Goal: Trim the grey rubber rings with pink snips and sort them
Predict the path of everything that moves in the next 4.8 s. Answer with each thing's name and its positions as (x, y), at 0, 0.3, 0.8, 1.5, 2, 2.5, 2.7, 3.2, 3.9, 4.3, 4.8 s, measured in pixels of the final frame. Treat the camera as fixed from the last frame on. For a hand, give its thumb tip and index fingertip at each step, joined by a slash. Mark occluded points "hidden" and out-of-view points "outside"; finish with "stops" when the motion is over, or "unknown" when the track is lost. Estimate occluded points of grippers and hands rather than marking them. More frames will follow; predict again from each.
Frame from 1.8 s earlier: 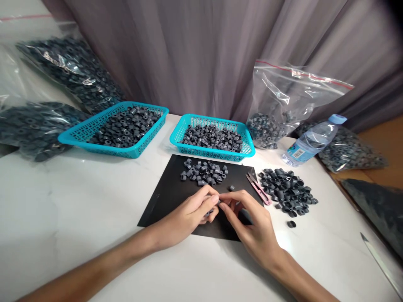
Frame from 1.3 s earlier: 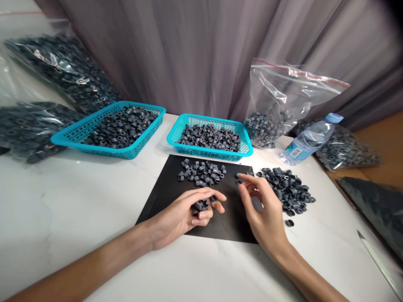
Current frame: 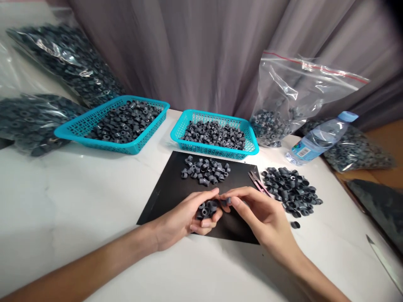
handful of grey rubber rings: (206, 210) (207, 208) (207, 207) (207, 209) (208, 213) (191, 192) (174, 170) hidden hidden hidden hidden
left hand: (220, 189)/(222, 209) (220, 188)/(226, 209) (220, 190)/(224, 209) (221, 192)/(217, 210) (227, 195)/(218, 211) (207, 181)/(194, 194) (186, 163)/(180, 171) (176, 151)/(180, 158) (187, 174)/(181, 176) (189, 175)/(184, 179) (211, 211)/(208, 210)
right hand: (233, 201)/(224, 199) (235, 198)/(226, 198) (242, 202)/(234, 197) (234, 210)/(226, 200) (220, 219)/(216, 210) (230, 197)/(223, 189) (226, 200)/(217, 184) (236, 196)/(231, 192) (238, 191)/(235, 192) (237, 187)/(239, 189) (236, 189)/(239, 188)

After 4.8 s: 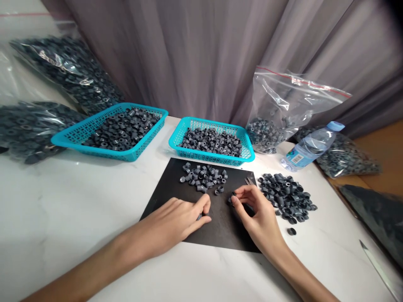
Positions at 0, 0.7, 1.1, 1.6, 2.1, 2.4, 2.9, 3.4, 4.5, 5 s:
handful of grey rubber rings: hidden hidden (200, 213) (199, 210) (202, 212) (205, 210) (213, 221) (209, 215) (204, 213) (202, 202)
grey rubber ring: (231, 200) (227, 204) (222, 213) (224, 208) (228, 210) (227, 212) (225, 204) hidden hidden hidden
left hand: (210, 219)/(207, 218) (210, 218)/(209, 217) (217, 200)/(212, 211) (222, 207)/(220, 208) (227, 214)/(225, 208) (227, 211)/(225, 210) (224, 202)/(228, 213) (220, 199)/(220, 205) (210, 204)/(216, 213) (217, 199)/(213, 215)
right hand: (234, 196)/(237, 195) (231, 202)/(230, 198) (227, 215)/(219, 208) (229, 207)/(227, 203) (234, 207)/(231, 204) (232, 214)/(230, 210) (228, 209)/(228, 205) (220, 227)/(222, 222) (226, 215)/(222, 213) (228, 206)/(227, 204)

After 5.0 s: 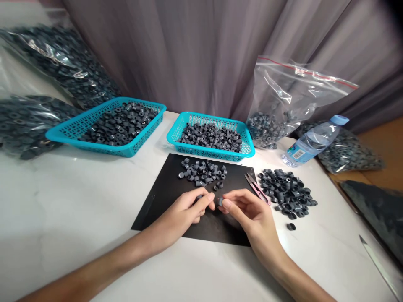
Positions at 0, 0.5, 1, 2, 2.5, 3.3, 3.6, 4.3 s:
handful of grey rubber rings: (200, 198) (205, 207) (207, 213) (208, 209) (204, 205) (206, 206) (205, 210) (203, 212)
grey rubber ring: (220, 202) (218, 202) (219, 206) (221, 202) (229, 197) (229, 198) (230, 198) (228, 200)
left hand: (215, 195)/(211, 211) (221, 205)/(218, 213) (221, 210)/(220, 213) (220, 206)/(219, 213) (222, 203)/(219, 212) (222, 199)/(224, 202) (220, 197)/(222, 203) (218, 198)/(221, 204)
right hand: (225, 202)/(225, 200) (222, 204)/(219, 205) (223, 204)/(223, 212) (226, 201)/(225, 210) (236, 194)/(233, 203) (232, 201)/(226, 195) (232, 201)/(225, 196) (225, 206)/(227, 202)

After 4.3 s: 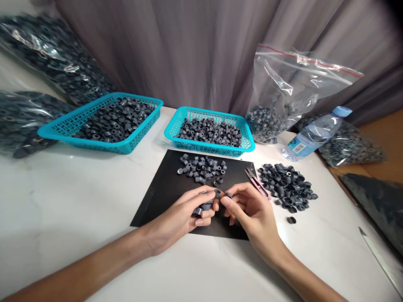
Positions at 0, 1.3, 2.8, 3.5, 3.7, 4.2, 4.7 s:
handful of grey rubber rings: (203, 208) (205, 207) (205, 204) (202, 207) (195, 204) (176, 179) (161, 160)
left hand: (218, 193)/(221, 199) (217, 192)/(220, 202) (216, 188)/(217, 198) (218, 189)/(215, 195) (212, 181)/(203, 202) (169, 147)/(156, 165) (172, 146)/(168, 158)
right hand: (225, 201)/(227, 197) (229, 198)/(220, 189) (219, 212)/(220, 193) (215, 225)/(203, 206) (228, 197)/(221, 186) (220, 185)/(214, 179) (224, 187)/(226, 190)

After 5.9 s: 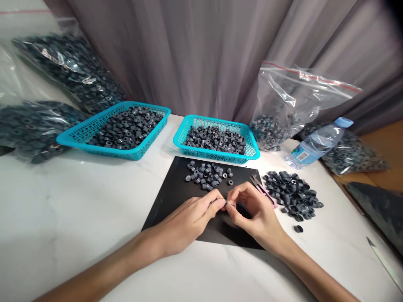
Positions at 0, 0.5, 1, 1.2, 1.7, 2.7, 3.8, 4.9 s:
handful of grey rubber rings: hidden (204, 205) (208, 208) (210, 206) (212, 210) (200, 198) (206, 239) (205, 225)
grey rubber ring: (226, 205) (232, 197) (230, 200) (229, 202) hidden hidden hidden hidden
left hand: (226, 203)/(225, 216) (219, 188)/(222, 202) (221, 194)/(213, 208) (221, 194)/(213, 208) (223, 196)/(222, 208) (212, 191)/(199, 205) (228, 233)/(199, 246) (224, 216)/(201, 232)
right hand: (229, 207)/(234, 205) (237, 198)/(233, 194) (233, 210)/(216, 201) (234, 209)/(219, 189) (225, 214)/(217, 200) (213, 170)/(210, 171) (186, 167)/(182, 173) (187, 165)/(182, 170)

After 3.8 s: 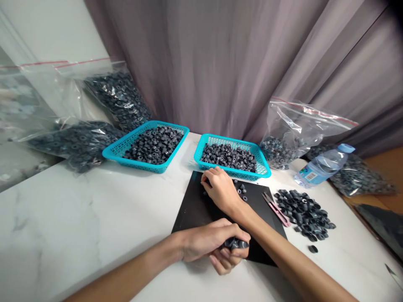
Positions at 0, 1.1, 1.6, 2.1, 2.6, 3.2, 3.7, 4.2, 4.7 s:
handful of grey rubber rings: (236, 244) (232, 232) (229, 221) (324, 87) hidden hidden hidden hidden hidden
clear zip bag partly filled with rings: (294, 134) (294, 134) (292, 128) (288, 134) (293, 138) (291, 137) (304, 133) stops
left hand: (254, 240)/(230, 250) (249, 225)/(228, 238) (246, 211)/(224, 226) (329, 93)/(316, 105) (323, 116)/(316, 113) (309, 125)/(303, 125) (232, 163)/(226, 172) (211, 171)/(206, 174) (224, 182)/(219, 184)
right hand: (206, 179)/(203, 184) (207, 178)/(203, 181) (314, 101)/(310, 98) (301, 109)/(298, 110) (328, 120)/(314, 115) (264, 177)/(261, 168) (245, 189)/(239, 183) (246, 191)/(241, 189) (248, 194)/(244, 189)

